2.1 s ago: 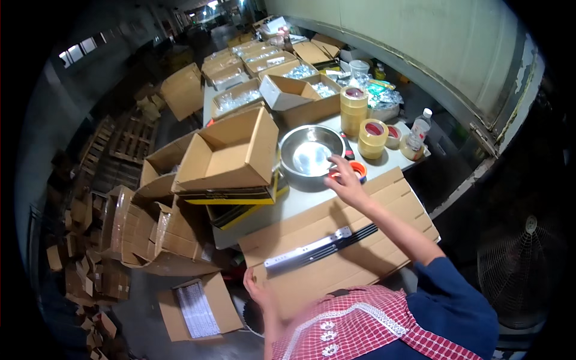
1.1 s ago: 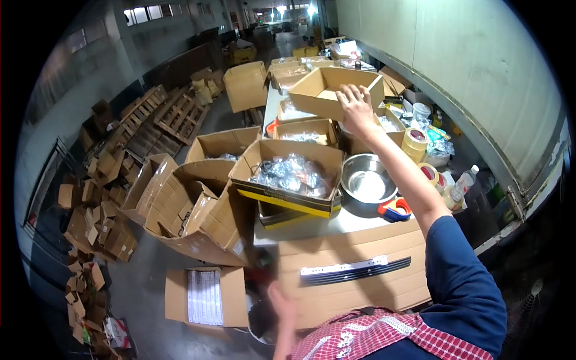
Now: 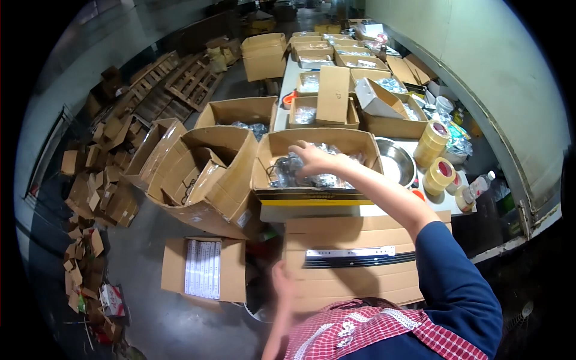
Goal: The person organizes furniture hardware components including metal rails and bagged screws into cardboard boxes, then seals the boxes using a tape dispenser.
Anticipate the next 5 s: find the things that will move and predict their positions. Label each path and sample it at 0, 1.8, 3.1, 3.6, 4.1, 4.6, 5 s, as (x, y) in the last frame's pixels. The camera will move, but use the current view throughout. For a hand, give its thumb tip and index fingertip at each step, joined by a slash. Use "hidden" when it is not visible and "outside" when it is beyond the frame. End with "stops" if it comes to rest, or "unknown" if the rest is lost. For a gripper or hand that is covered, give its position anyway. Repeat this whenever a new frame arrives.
bunch of bent black wire handles: hidden (357, 268) (382, 273) (394, 268) (398, 277) (391, 255) (409, 219)
left hand: (287, 272)/(283, 262) (340, 287)/(348, 289) (358, 299)/(362, 295) (366, 293)/(368, 292) (378, 297)/(376, 295) (375, 272)/(380, 269) (365, 269)/(358, 248)
right hand: (299, 174)/(289, 147) (340, 252)/(341, 261) (394, 278)/(376, 264) (387, 271)/(375, 270) (396, 276)/(390, 273) (391, 265)/(375, 256) (408, 212)/(399, 219)

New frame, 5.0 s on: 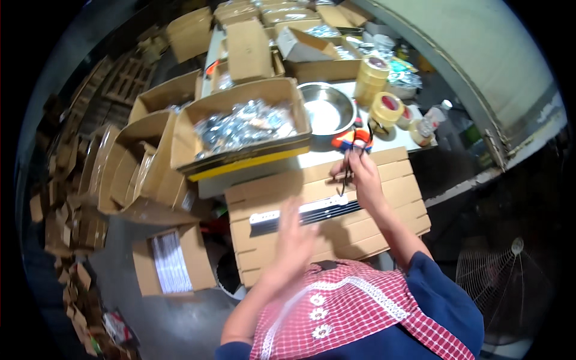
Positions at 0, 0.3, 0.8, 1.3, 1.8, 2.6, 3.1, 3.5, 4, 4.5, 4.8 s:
bunch of bent black wire handles: (353, 160) (343, 116) (329, 116) stops
single bent black wire handle: hidden hidden hidden hidden hidden (339, 200) (336, 203) (342, 193) (345, 118) hidden hidden
clear bag of screws and dowels: hidden hidden hidden (277, 125) (245, 89) (268, 191) (272, 220) (265, 272) (268, 273) (270, 278) (271, 272)
left hand: (316, 225)/(303, 202) (266, 192)/(267, 175) (265, 135)/(267, 107) (268, 139)/(281, 119) (233, 80)/(245, 67) (265, 178)/(262, 158) (266, 212)/(264, 207) (263, 263)/(262, 257) (269, 277)/(265, 268) (268, 278)/(266, 271) (266, 270)/(266, 264)
right hand: (353, 153)/(344, 162) (348, 126)/(353, 127) (346, 132)/(349, 129) (351, 134)/(347, 128) (343, 126)/(333, 119) (315, 203)/(303, 179) (328, 204)/(319, 202) (344, 191)/(334, 188) (359, 118)/(351, 108) (342, 165)/(334, 159) (305, 163)/(296, 158)

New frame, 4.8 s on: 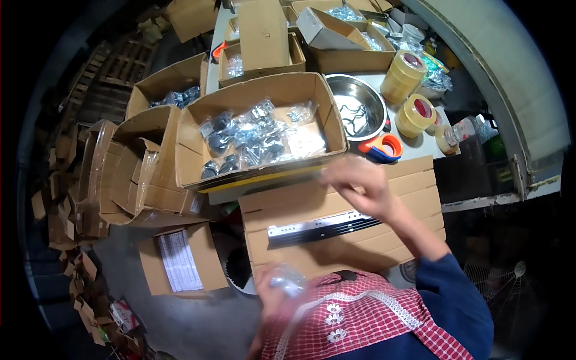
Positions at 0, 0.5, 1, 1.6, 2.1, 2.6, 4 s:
clear bag of screws and dowels: (287, 282) (290, 274) (285, 273) stops
bag of black caster wheels: hidden (256, 137) (404, 165) (413, 210) (413, 222) (413, 222) (407, 209)
small clear bag of screws: hidden hidden hidden (386, 200) (390, 180) (313, 99) (289, 130)
right hand: (335, 186)/(325, 180) (278, 143)/(275, 132) (373, 141)/(385, 140) (405, 211)/(416, 194) (398, 185)/(399, 182) (378, 149)/(364, 119) (400, 203)/(401, 185)

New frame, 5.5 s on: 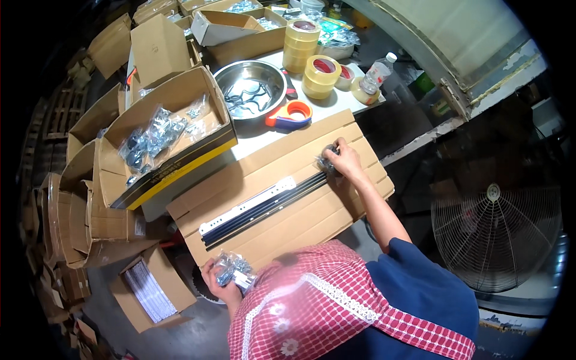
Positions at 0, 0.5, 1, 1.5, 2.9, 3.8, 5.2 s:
bag of black caster wheels: (134, 149) (134, 149) (134, 149) (136, 150) (314, 179) (310, 211) (311, 186)
left hand: (230, 274)/(222, 270) (231, 273)/(223, 269) (235, 268)/(228, 268) (245, 271)/(235, 267) (230, 273)/(223, 269) stops
right hand: (325, 152)/(335, 146) (333, 159)/(331, 141) (323, 153)/(324, 139) (141, 145)/(154, 134) (335, 181)/(329, 173) (328, 206)/(330, 203) (321, 199)/(299, 169)

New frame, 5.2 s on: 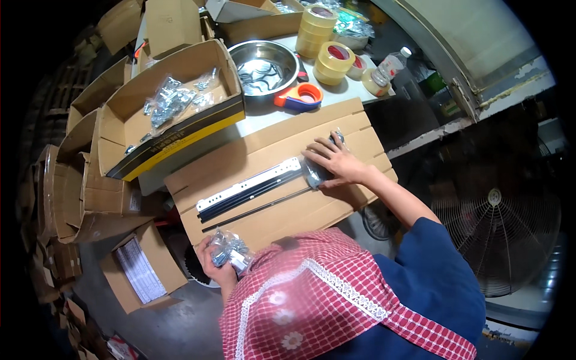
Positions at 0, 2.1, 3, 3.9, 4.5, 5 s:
bag of black caster wheels: (138, 144) (133, 153) (124, 120) (353, 145) (343, 148) (354, 144)
left hand: (226, 253)/(218, 248) (235, 253)/(227, 245) (234, 252)/(227, 241) (222, 254)/(216, 248) (225, 252)/(220, 247) (231, 244)/(227, 241)
right hand: (324, 185)/(304, 152) (142, 158)/(146, 143) (142, 109)/(135, 103) (366, 144)/(366, 139) (340, 148)/(332, 135) (204, 130)/(189, 130)

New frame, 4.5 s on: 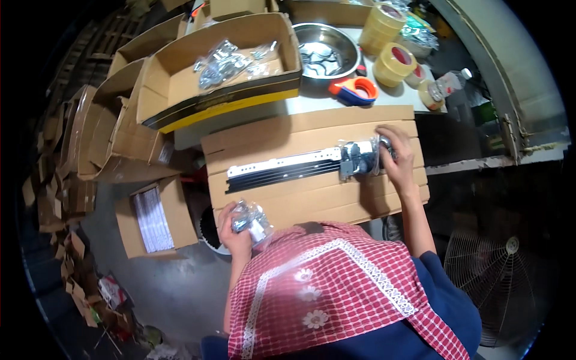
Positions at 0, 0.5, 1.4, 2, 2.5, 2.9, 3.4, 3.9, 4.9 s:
clear bag of screws and dowels: (251, 221) (257, 219) (259, 218) (255, 216) (257, 210) (283, 184) (278, 191) (296, 179) (306, 174)
bag of black caster wheels: (386, 149) (398, 149) stops
clear bag of metal fittings: (224, 60) (224, 60) (305, 106) (317, 177) (322, 173) (322, 173) (322, 173) (322, 173) hidden
left hand: (244, 222)/(241, 216) (253, 216)/(249, 212) (255, 216)/(251, 212) (249, 216)/(246, 211) (251, 212)/(245, 199) (277, 191)/(278, 172) (276, 221)/(258, 193) (265, 206)/(263, 203) (288, 179)/(291, 170)
right hand: (383, 149)/(379, 134) (253, 98)/(238, 94) (323, 76)/(308, 75) (329, 192)/(329, 187) (304, 214)/(301, 202) (310, 186)/(299, 173) (296, 207)/(283, 191) (325, 169)/(325, 151) (339, 168)/(325, 153)

